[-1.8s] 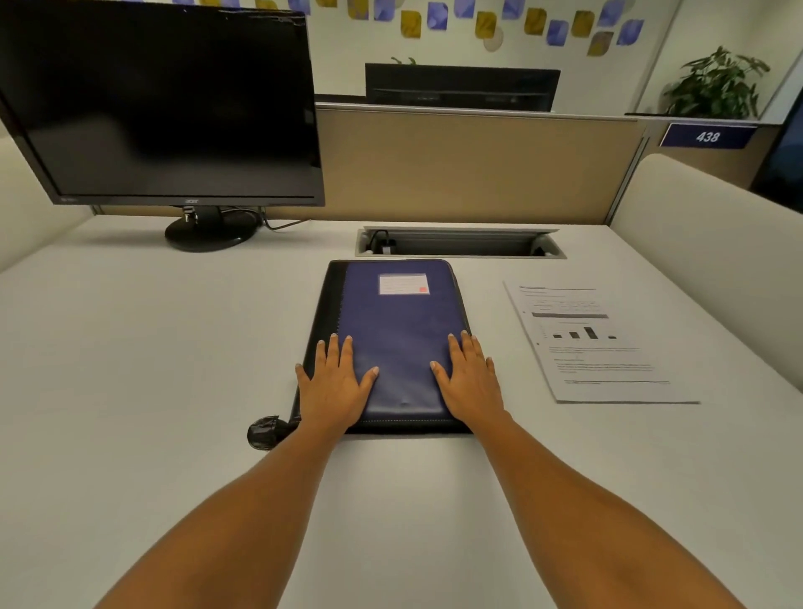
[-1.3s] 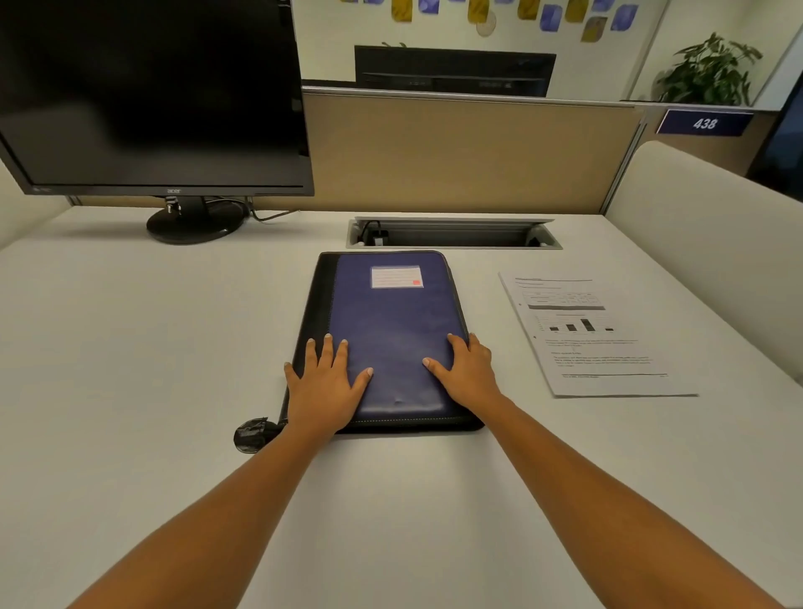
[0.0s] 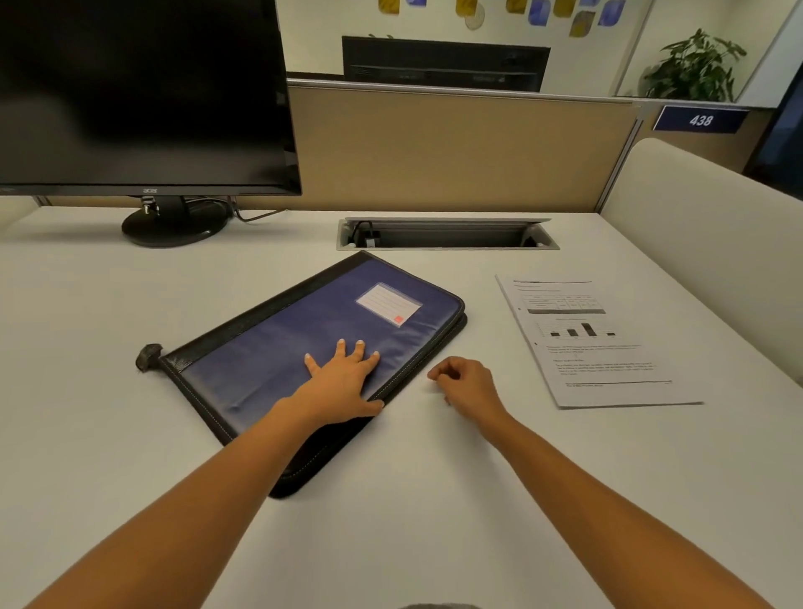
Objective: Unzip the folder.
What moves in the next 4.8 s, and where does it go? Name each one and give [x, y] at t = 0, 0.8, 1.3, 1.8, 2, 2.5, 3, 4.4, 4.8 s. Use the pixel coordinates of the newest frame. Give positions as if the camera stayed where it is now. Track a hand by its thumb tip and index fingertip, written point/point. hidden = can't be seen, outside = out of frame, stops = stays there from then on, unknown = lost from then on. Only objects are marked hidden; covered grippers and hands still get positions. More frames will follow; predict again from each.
left hand: [382, 399]/[377, 346] [331, 416]/[342, 357] [418, 426]/[388, 352] [417, 425]/[388, 353] [418, 426]/[389, 353] [416, 424]/[389, 353] [419, 421]/[389, 353] [374, 392]/[361, 349] [388, 382]/[372, 348]
right hand: [443, 375]/[429, 375] [438, 375]/[454, 376] [453, 351]/[450, 352] [429, 312]/[441, 294] [429, 302]/[430, 297] [439, 311]/[435, 307] [443, 342]/[440, 338] [472, 360]/[468, 358] [451, 376]/[450, 371]

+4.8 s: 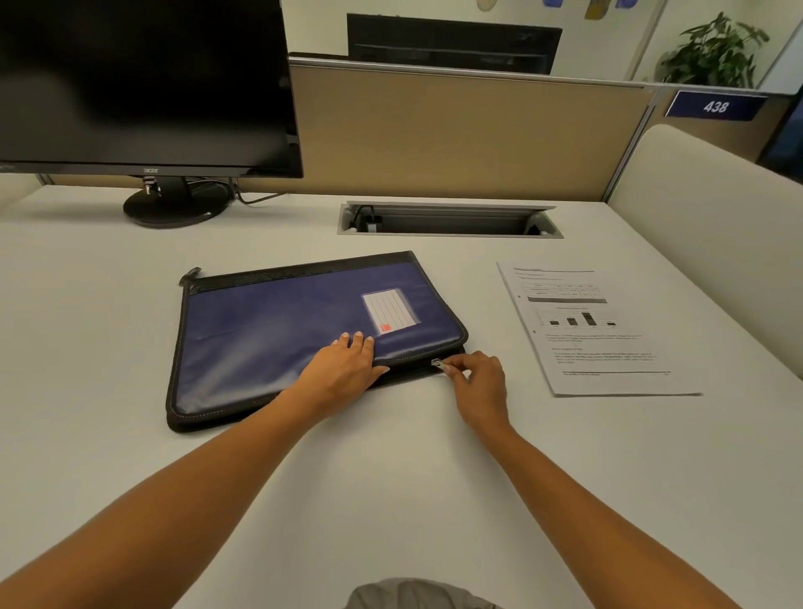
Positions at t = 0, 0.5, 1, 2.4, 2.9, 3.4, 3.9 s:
blue zippered folder with black trim: [310, 329] [312, 329] [339, 325] stops
left hand: [384, 366]/[369, 332] [389, 365]/[373, 330] [378, 386]/[364, 336] [385, 375]/[368, 334] stops
right hand: [448, 361]/[446, 357] [409, 370]/[410, 364] [461, 338]/[463, 336] [428, 364]/[426, 360] [424, 371]/[419, 368] [422, 372]/[421, 377] [416, 379]/[426, 395]

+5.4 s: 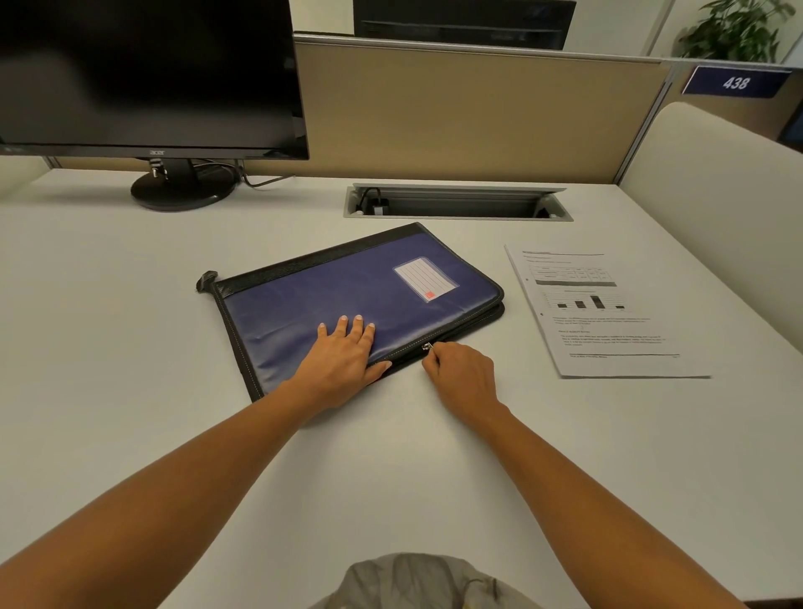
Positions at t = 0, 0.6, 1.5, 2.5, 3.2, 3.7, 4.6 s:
left hand: [386, 359]/[371, 320] [392, 351]/[373, 319] [395, 350]/[375, 319] [398, 348]/[377, 318] stops
right hand: [433, 350]/[442, 372] [473, 334]/[480, 354] [427, 361]/[439, 378] [470, 330]/[476, 352] [429, 354]/[441, 373] [426, 356]/[437, 373] [410, 363]/[421, 378]

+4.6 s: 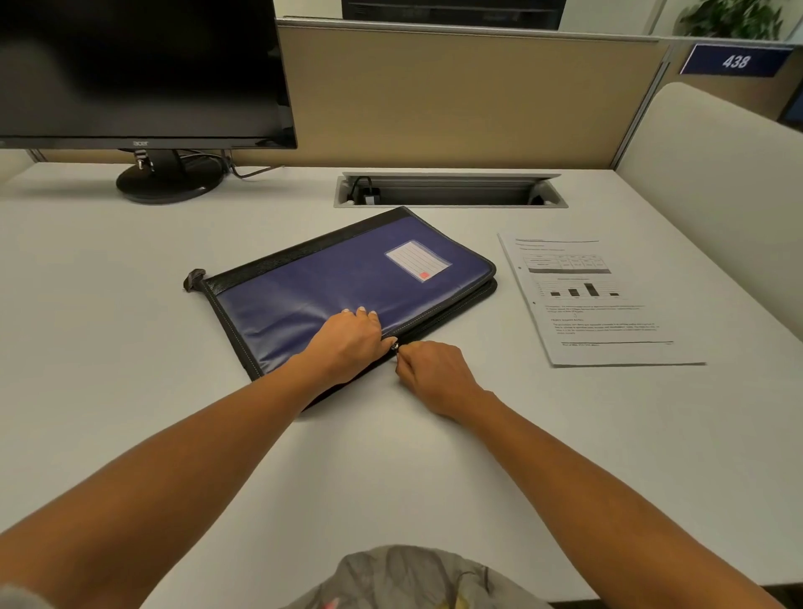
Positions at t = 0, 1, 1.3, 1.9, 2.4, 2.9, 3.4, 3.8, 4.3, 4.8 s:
left hand: [392, 335]/[370, 313] [325, 398]/[340, 328] [325, 394]/[340, 328] [328, 393]/[340, 329] [366, 382]/[348, 323] [383, 342]/[365, 329] [383, 344]/[362, 334] [385, 345]/[369, 319] [382, 344]/[368, 312] [385, 350]/[370, 312]
right hand: [399, 354]/[410, 369] [420, 341]/[431, 360] [415, 346]/[430, 364] [413, 352]/[427, 370] [413, 352]/[427, 369] [422, 339]/[438, 360] [455, 313]/[462, 334] [458, 313]/[463, 331] [406, 347]/[417, 364] [378, 366]/[391, 381]

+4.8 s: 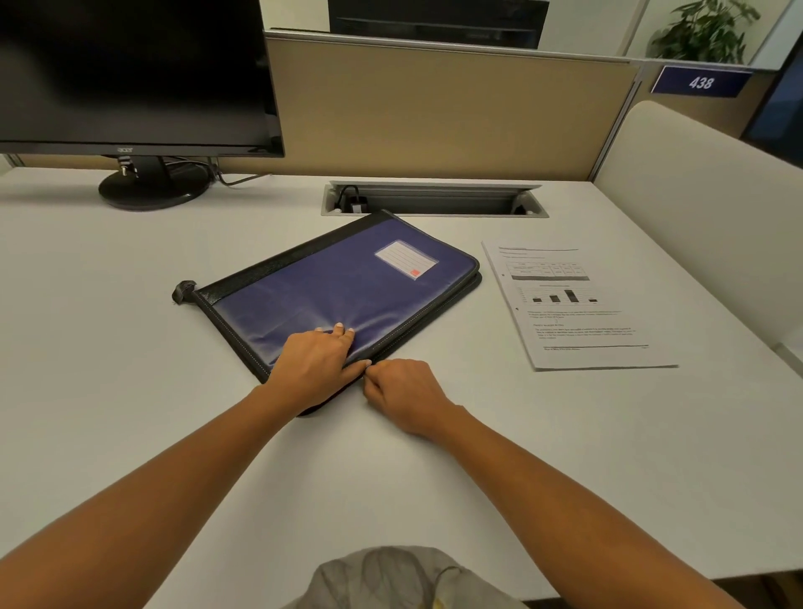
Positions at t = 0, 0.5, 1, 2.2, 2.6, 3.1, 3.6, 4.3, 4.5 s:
left hand: [372, 356]/[357, 318] [310, 413]/[328, 337] [333, 382]/[348, 328] [362, 380]/[347, 329] [364, 358]/[345, 338] [358, 360]/[342, 336] [358, 359]/[342, 335] [362, 370]/[347, 321] [336, 375]/[339, 326]
right hand: [365, 371]/[377, 386] [370, 364]/[379, 378] [394, 351]/[391, 348] [392, 355]/[388, 353] [401, 338]/[400, 339] [422, 318]/[424, 322] [401, 339]/[397, 338] [362, 373]/[360, 369] [377, 369]/[376, 365]

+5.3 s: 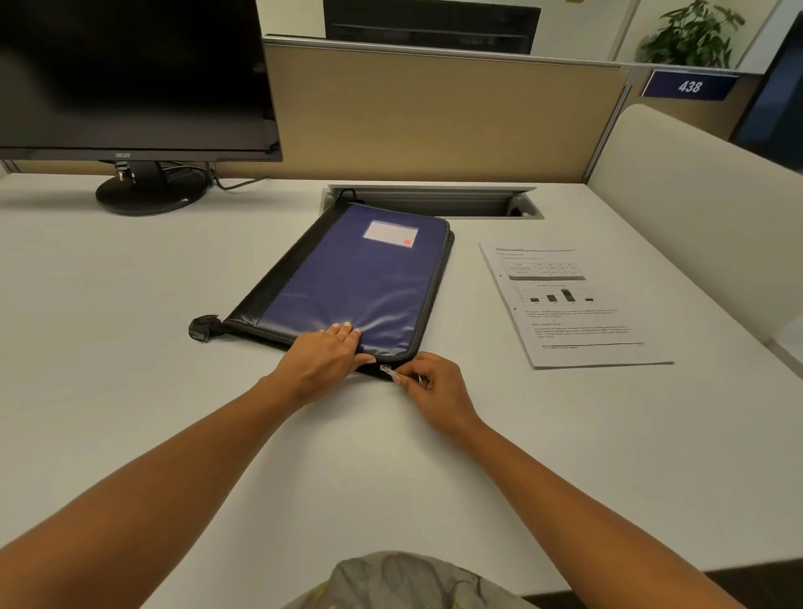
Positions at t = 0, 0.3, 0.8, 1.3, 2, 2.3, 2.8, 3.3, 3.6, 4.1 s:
blue zippered folder with black trim: [358, 275] [357, 274] [358, 273] [375, 265] [375, 265] [376, 266] [377, 267] [370, 268] stops
left hand: [370, 353]/[357, 321] [383, 350]/[365, 322] [377, 352]/[370, 322] [350, 335]/[343, 303] [355, 334]/[348, 325] [374, 339]/[367, 367] [366, 352]/[360, 368] [313, 354]/[309, 370] [293, 357]/[288, 373] [290, 357]/[285, 372]
right hand: [397, 374]/[391, 373] [388, 374]/[386, 371] [401, 363]/[399, 362] [444, 343]/[441, 341] [382, 356]/[383, 353] [377, 360]/[378, 355] [451, 313]/[469, 323] [448, 317]/[471, 314] stops

